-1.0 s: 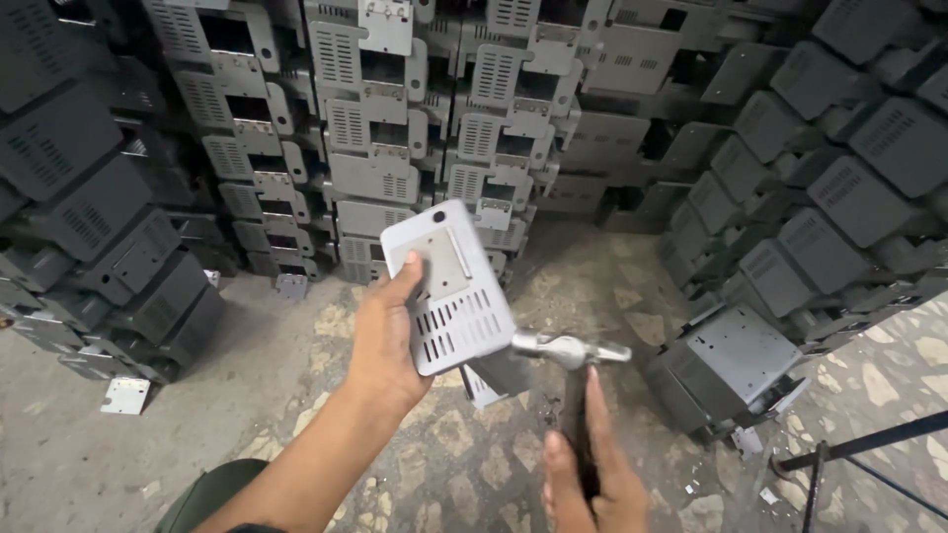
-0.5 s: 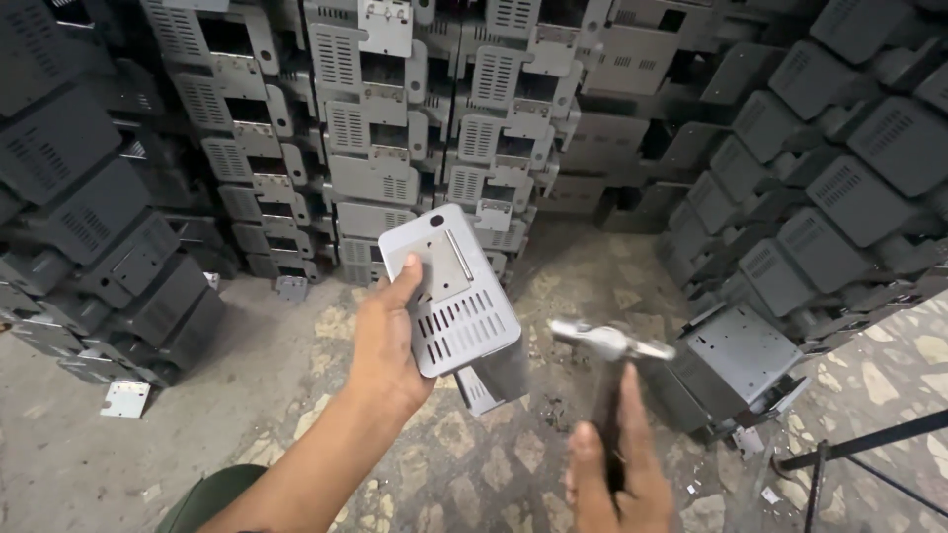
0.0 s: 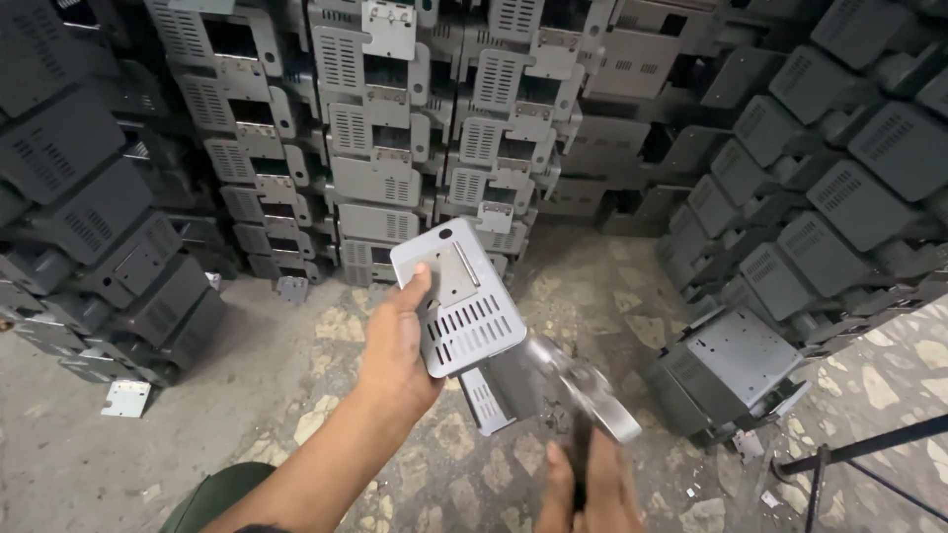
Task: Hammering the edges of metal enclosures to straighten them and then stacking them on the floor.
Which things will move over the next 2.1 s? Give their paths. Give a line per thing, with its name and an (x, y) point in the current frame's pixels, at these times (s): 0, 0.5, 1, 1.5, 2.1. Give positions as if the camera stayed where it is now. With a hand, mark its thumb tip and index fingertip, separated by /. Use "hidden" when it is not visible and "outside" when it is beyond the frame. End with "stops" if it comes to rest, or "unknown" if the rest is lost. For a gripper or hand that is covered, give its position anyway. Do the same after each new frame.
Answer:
grey vented metal enclosure: (461, 308) (465, 312) (523, 374) (520, 375) (481, 470)
steel hammer with dark handle: (584, 417) (612, 389) (774, 368) (665, 371) (615, 416)
left hand: (419, 272)/(435, 282) (429, 274)/(445, 266) (521, 330)/(535, 332) (517, 328)/(522, 337) (506, 383)/(453, 414)
right hand: (561, 459)/(585, 415) (576, 442)/(631, 383) (764, 393)/(783, 332) (651, 421)/(678, 351) (589, 446)/(566, 420)

